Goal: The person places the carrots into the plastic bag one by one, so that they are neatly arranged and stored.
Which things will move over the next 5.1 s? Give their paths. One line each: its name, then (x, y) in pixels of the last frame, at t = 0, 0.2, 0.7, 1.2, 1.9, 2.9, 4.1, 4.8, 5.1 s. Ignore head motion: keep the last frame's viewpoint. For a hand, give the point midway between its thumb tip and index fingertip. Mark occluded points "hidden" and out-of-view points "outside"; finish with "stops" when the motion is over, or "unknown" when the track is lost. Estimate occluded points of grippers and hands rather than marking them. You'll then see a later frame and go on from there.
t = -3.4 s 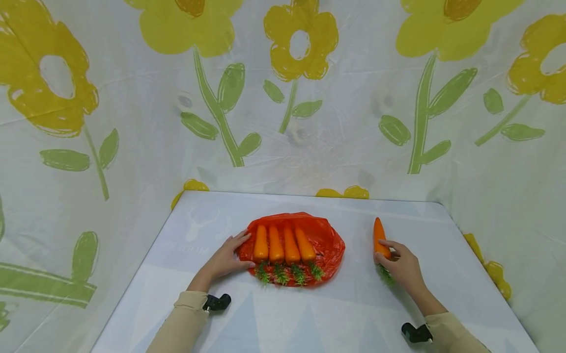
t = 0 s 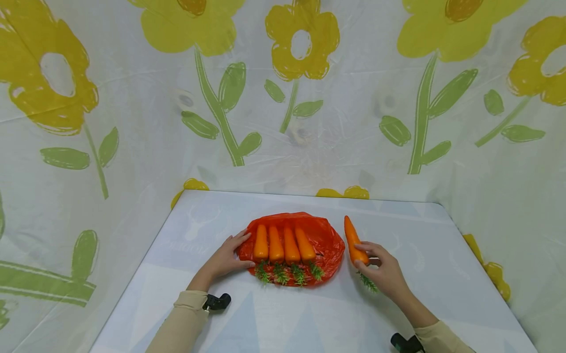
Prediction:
orange carrot with green leaves: (356, 244) (354, 245) (349, 245) (345, 245) (335, 248) (325, 249) (320, 247) stops
right hand: (354, 255) (352, 256) (347, 257) (343, 257) (333, 260) (322, 258) (314, 255) stops

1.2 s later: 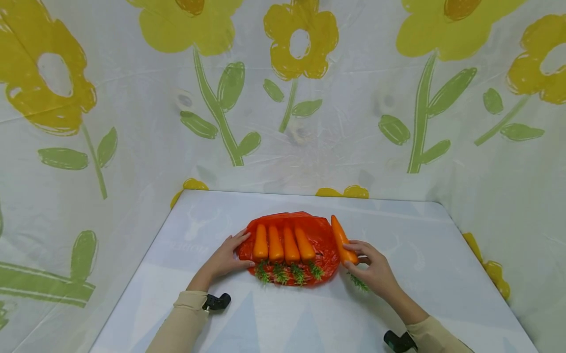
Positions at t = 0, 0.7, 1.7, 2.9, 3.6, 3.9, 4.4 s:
orange carrot with green leaves: (344, 244) (334, 247) (324, 248) (319, 247) stops
right hand: (342, 256) (333, 260) (321, 258) (314, 254) (314, 254) (316, 254) (326, 249)

